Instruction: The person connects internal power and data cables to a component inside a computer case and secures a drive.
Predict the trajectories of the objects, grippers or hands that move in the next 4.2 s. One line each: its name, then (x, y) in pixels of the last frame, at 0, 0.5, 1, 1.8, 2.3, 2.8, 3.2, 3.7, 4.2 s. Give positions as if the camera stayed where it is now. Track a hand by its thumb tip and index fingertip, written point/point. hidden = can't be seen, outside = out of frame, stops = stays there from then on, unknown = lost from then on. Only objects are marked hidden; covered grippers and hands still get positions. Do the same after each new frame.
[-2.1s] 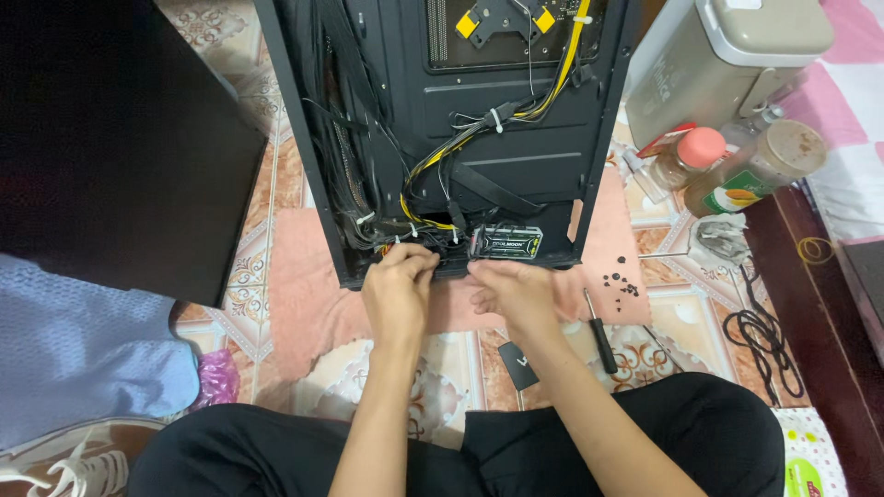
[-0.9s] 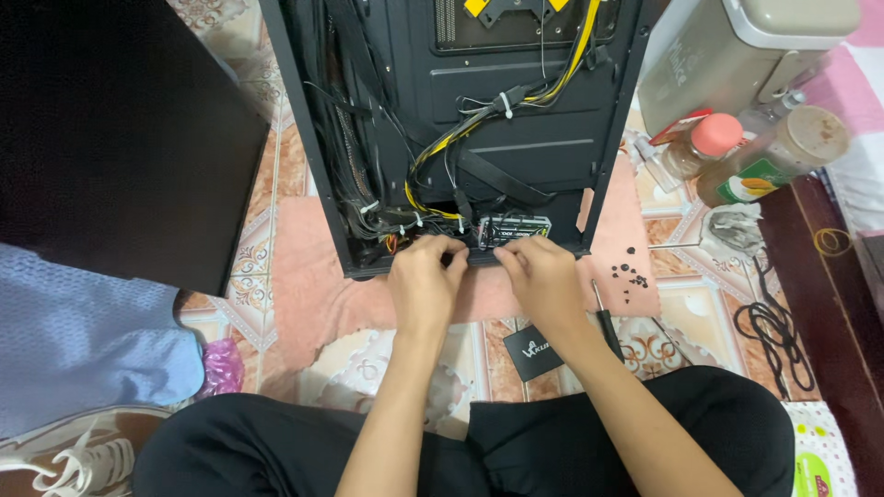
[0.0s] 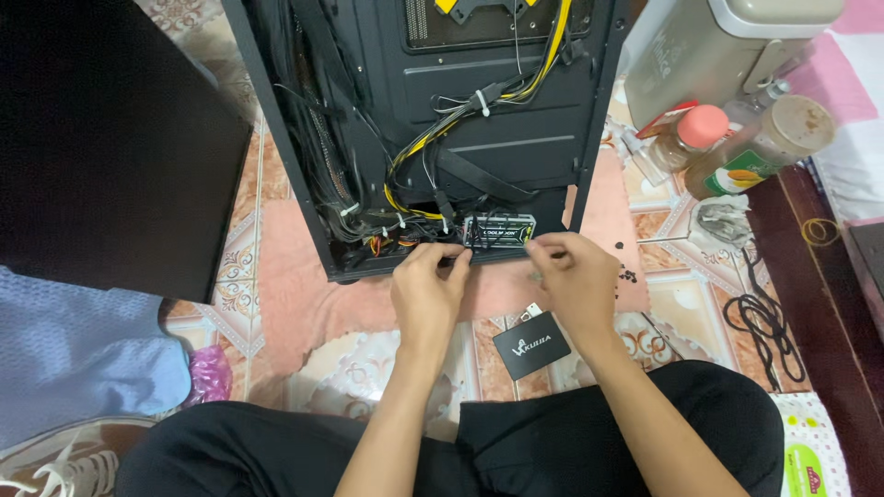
black 2.5-inch SSD: (532, 345) (532, 345) (532, 345) (532, 345) (532, 345) (532, 345) (542, 329) (458, 333) (486, 344)
left hand: (465, 255)/(464, 252) (468, 247)/(463, 241) (470, 246)/(457, 240) (478, 260)/(452, 243) (373, 313)/(364, 328) (391, 302)/(382, 316) (385, 311)/(381, 307) (479, 322)/(464, 312) (484, 310)/(504, 306)
right hand: (529, 247)/(533, 241) (534, 234)/(532, 232) (605, 207)/(587, 207) (584, 220)/(570, 226) (759, 289)/(742, 283) (574, 368)/(540, 319) (537, 369)/(535, 302) (548, 336)/(555, 319) (564, 317)/(552, 300)

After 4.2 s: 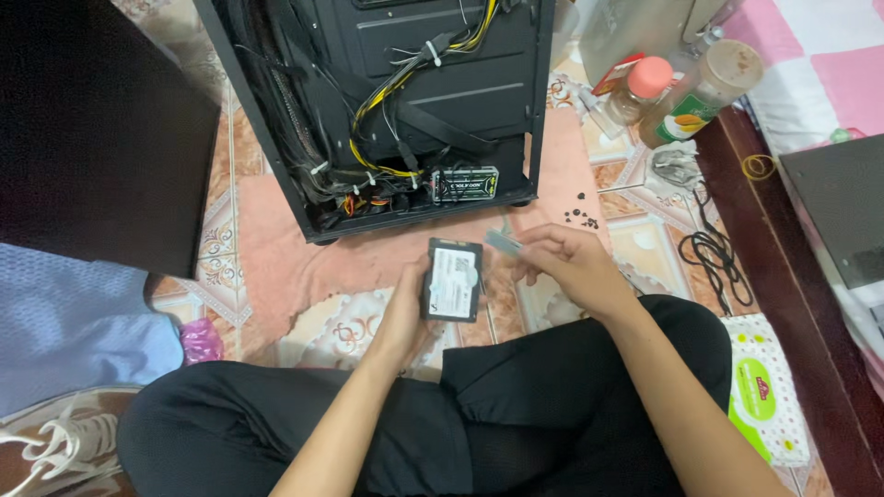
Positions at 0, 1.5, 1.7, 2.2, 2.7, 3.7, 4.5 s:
black 2.5-inch SSD: (453, 280) (472, 304) (482, 318) (455, 282) stops
small silver metal drive bracket: (504, 243) (482, 270) (496, 288) (484, 280) (481, 279) stops
left hand: (445, 244)/(467, 246) (470, 271)/(485, 283) (496, 293)/(509, 302) (440, 259)/(454, 252) (481, 288)/(467, 265) stops
right hand: (523, 254)/(513, 241) (506, 242)/(487, 246) (484, 267)/(477, 262) (494, 263)/(490, 257) (492, 263)/(489, 260) (491, 266)/(487, 260) (503, 251)/(490, 254)

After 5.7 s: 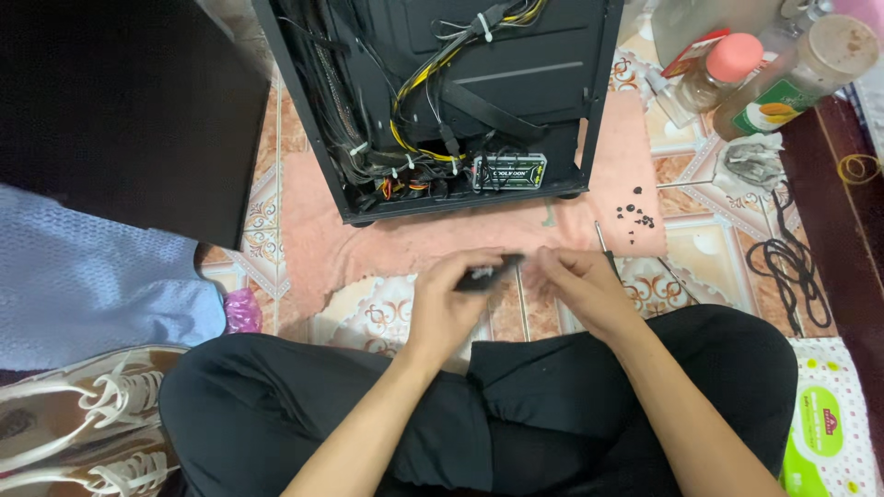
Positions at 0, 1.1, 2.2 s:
black 2.5-inch SSD: (488, 273) (503, 263) (499, 268)
small silver metal drive bracket: hidden (542, 232) (532, 261)
left hand: (497, 282)/(503, 262) (481, 258)/(471, 237) (518, 296)/(492, 228)
right hand: (540, 251)/(524, 274) (564, 241)/(565, 237) (534, 271)/(534, 257)

